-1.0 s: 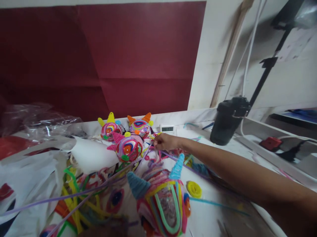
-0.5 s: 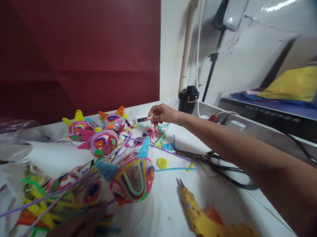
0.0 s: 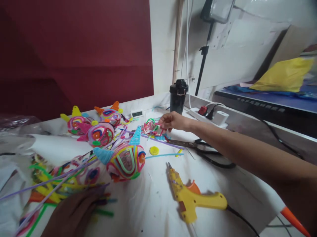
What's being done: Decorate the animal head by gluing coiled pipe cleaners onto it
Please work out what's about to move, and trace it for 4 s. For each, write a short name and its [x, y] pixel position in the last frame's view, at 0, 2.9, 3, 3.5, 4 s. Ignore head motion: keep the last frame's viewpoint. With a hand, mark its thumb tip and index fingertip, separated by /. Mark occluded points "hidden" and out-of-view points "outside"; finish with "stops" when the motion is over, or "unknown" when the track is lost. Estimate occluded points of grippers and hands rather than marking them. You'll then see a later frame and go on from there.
long purple pipe cleaner: [158, 140] [135, 122] [125, 147] [92, 170] [73, 171]
left hand: [84, 207]/[97, 195] [72, 225]/[82, 216] outside/[90, 236] [113, 187]/[119, 178] [104, 166]/[110, 165]
right hand: [158, 126]/[159, 126] [179, 167]/[182, 164] [178, 171]/[182, 170] [154, 178]/[159, 179] [136, 154]/[138, 157]

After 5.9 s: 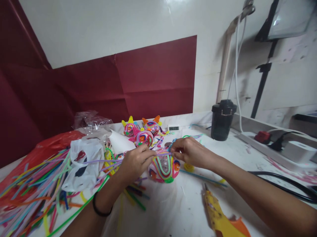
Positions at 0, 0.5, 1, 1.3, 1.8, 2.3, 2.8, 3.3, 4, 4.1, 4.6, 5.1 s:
long purple pipe cleaner: [125, 160] [126, 160] [127, 162] [130, 164] [131, 165] [132, 167] stops
left hand: [153, 155]/[156, 156] [155, 155]/[155, 158] [156, 155]/[154, 160] [154, 156]/[153, 160] [154, 156]/[155, 161] [155, 159]/[155, 163] [154, 161]/[155, 166] [154, 159]/[155, 165] [154, 161]/[155, 167] [154, 161]/[155, 167] [154, 160]/[155, 167] [156, 162]/[157, 168]
right hand: [176, 154]/[175, 158] [175, 155]/[175, 160] [171, 156]/[175, 163] [170, 158]/[175, 165] [171, 157]/[174, 163] [172, 158]/[176, 165] stops

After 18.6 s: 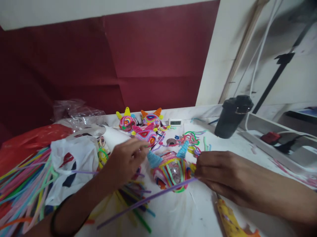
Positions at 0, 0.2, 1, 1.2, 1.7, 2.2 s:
long purple pipe cleaner: [149, 199] [184, 199] [239, 183] [256, 178] [231, 163] [230, 159]
left hand: [147, 151]/[151, 150] [181, 210]/[181, 228] [193, 195]/[197, 210] [161, 168]/[164, 171] [162, 165]/[166, 165] [164, 171]/[170, 166]
right hand: [200, 179]/[197, 187] [203, 185]/[206, 196] unknown

